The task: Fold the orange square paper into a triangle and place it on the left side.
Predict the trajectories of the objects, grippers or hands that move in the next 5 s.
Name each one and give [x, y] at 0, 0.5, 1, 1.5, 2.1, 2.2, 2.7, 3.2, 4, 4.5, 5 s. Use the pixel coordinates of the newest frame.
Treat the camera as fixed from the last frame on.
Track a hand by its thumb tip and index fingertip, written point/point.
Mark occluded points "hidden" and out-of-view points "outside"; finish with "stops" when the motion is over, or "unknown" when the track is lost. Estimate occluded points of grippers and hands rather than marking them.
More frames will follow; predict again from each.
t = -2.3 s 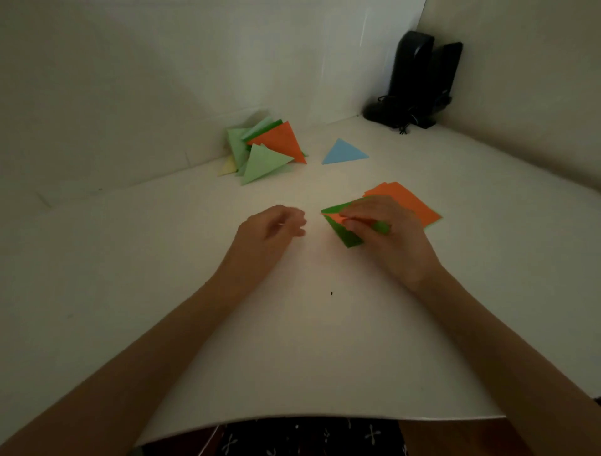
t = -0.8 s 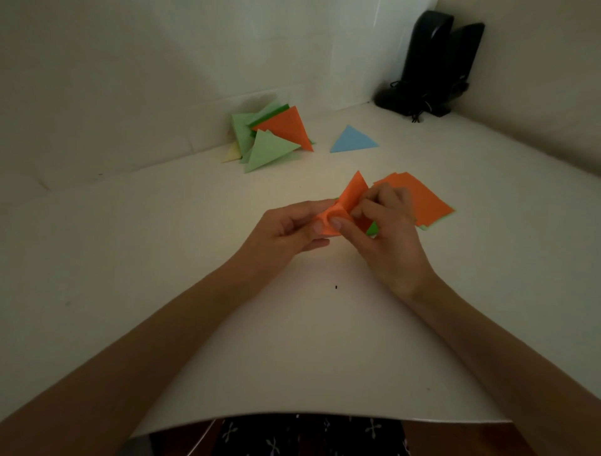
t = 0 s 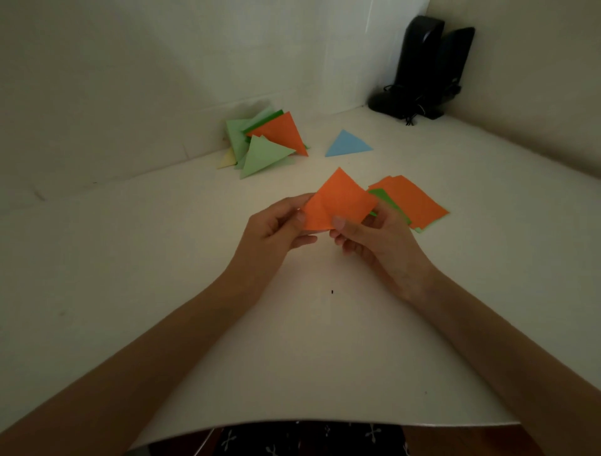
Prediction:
orange square paper: [339, 201] [349, 200] [349, 204] [353, 200] [351, 192] [352, 192] [341, 197] [347, 179] [335, 219] [329, 236] [338, 242]
left hand: [304, 212]/[317, 187] [310, 217]/[315, 194] [314, 220]/[314, 216] [307, 205]/[310, 222] [324, 218]/[328, 234] [326, 218]/[328, 235] [315, 219]/[316, 235] [320, 210]/[329, 211] [309, 209]/[318, 209] [313, 214]/[310, 231] [330, 227]/[324, 238]
right hand: [330, 218]/[339, 213] [336, 217]/[339, 219] [335, 216]/[337, 228] [341, 213]/[344, 229] [329, 225]/[336, 239] [331, 226]/[338, 239] [350, 213]/[356, 226] [356, 196]/[371, 215] [335, 223]/[335, 213] [324, 230]/[333, 230] [338, 212]/[341, 219]

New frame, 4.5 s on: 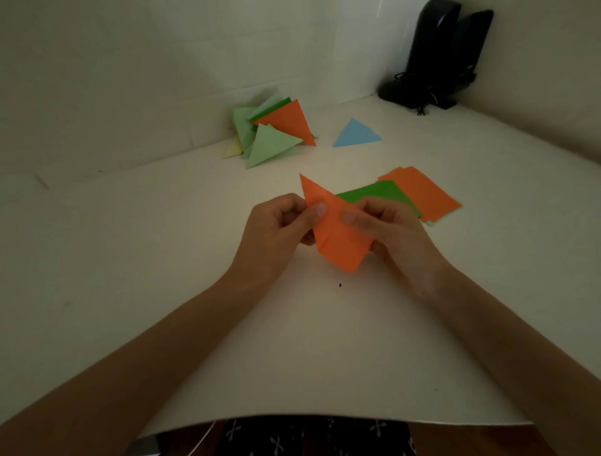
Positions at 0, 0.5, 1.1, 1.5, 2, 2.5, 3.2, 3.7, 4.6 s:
orange square paper: [338, 228] [347, 234] [337, 205] [326, 191] [324, 193] [334, 192] [340, 190] [341, 194] [328, 192]
left hand: [321, 205]/[319, 222] [339, 219]/[333, 230] [326, 206]/[327, 214] [319, 208]/[323, 205] [320, 202]/[302, 191] [326, 209]/[335, 197] [345, 227]/[346, 202] [342, 230]/[341, 208] [323, 206]/[313, 194]
right hand: [333, 221]/[342, 222] [347, 203]/[350, 211] [359, 201]/[360, 175] [341, 211]/[337, 209] [335, 212]/[344, 217] [344, 203]/[346, 212] [352, 192]/[363, 198] [355, 198]/[371, 193] [340, 213]/[335, 227]

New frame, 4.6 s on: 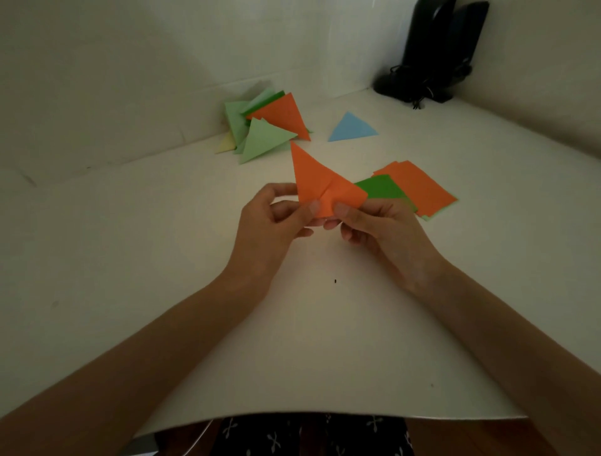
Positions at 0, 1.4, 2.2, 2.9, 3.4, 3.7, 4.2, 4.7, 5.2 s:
orange square paper: [322, 186] [349, 198] [342, 219] [321, 201] [342, 184] [344, 192] [331, 195] [331, 215] [322, 230]
left hand: [317, 200]/[307, 189] [327, 222]/[334, 234] [321, 211]/[329, 231] [296, 194]/[309, 214] [315, 195]/[334, 201] [320, 208]/[330, 198] [301, 205]/[313, 204] [317, 215]/[317, 221] [309, 228]/[300, 224]
right hand: [335, 207]/[330, 222] [330, 216]/[339, 206] [356, 193]/[343, 198] [355, 222]/[352, 166] [345, 192]/[346, 195] [343, 200]/[367, 172] [342, 226]/[336, 182] [337, 207]/[349, 193] [339, 225]/[358, 202]

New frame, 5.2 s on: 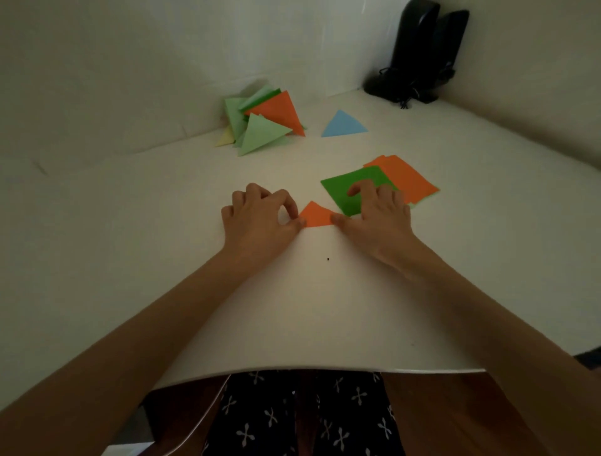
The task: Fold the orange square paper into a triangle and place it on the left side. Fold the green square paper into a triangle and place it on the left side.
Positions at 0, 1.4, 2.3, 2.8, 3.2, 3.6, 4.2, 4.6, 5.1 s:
orange square paper: [316, 215] [317, 216] [335, 146] [335, 136] stops
green square paper: [357, 186] [351, 186] [368, 182] [354, 172] [300, 180] [300, 172] [310, 160] [314, 166] [318, 168]
left hand: [304, 213]/[295, 210] [301, 216]/[287, 203] [316, 141]/[318, 140] [326, 164]/[331, 174] [284, 172]/[304, 166] [285, 172]/[298, 153] [287, 165]/[297, 152] [305, 176]/[308, 153] [300, 174]/[307, 154]
right hand: [331, 212]/[349, 191] [341, 191]/[339, 177] [361, 191]/[362, 175] [348, 172]/[345, 160] [293, 215]/[293, 173] [311, 185]/[300, 176] [314, 176]/[319, 182] [325, 172]/[331, 187] [325, 167]/[341, 157]

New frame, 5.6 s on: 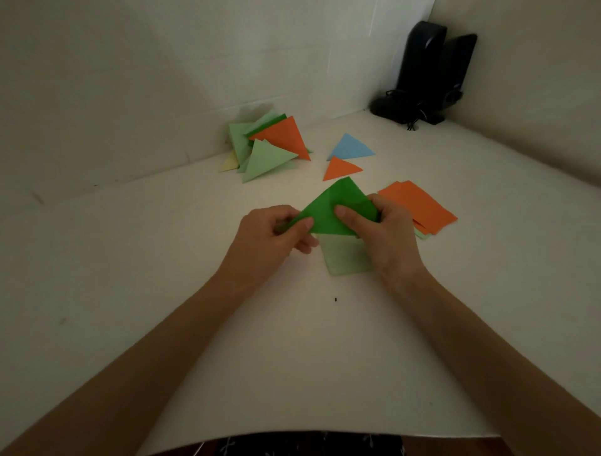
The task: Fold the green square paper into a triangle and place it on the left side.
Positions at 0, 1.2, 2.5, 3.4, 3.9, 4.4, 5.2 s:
green square paper: [333, 209] [327, 189] [314, 186] [324, 182] [326, 178] stops
left hand: [310, 217]/[316, 223] [285, 201]/[290, 210] [304, 219]/[303, 203] [302, 222]/[303, 208] [315, 224]/[317, 202] [312, 222]/[318, 207] [314, 227]/[317, 211]
right hand: [333, 208]/[343, 218] [356, 200]/[361, 211] [319, 224]/[313, 216] [317, 227]/[318, 223] [326, 214]/[327, 216] [324, 217]/[331, 222] [322, 217]/[334, 219]

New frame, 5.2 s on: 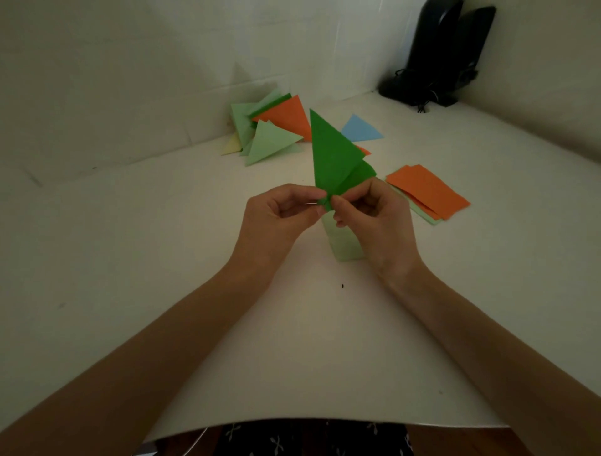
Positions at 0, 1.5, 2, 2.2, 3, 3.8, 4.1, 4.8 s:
green square paper: [337, 163] [336, 178] [336, 183] [353, 186] [338, 198] [316, 173] [329, 164] [325, 175]
left hand: [321, 211]/[325, 194] [304, 194]/[301, 183] [306, 197]/[306, 195] [317, 208]/[320, 203] [313, 198]/[317, 203] [283, 182]/[290, 186] [296, 182]/[303, 184] [292, 194]/[301, 186]
right hand: [329, 200]/[342, 202] [343, 192]/[347, 190] [347, 181]/[340, 183] [323, 203]/[323, 209] [356, 182]/[345, 188] [350, 224]/[334, 168] [336, 193]/[334, 189] [358, 211]/[332, 190]

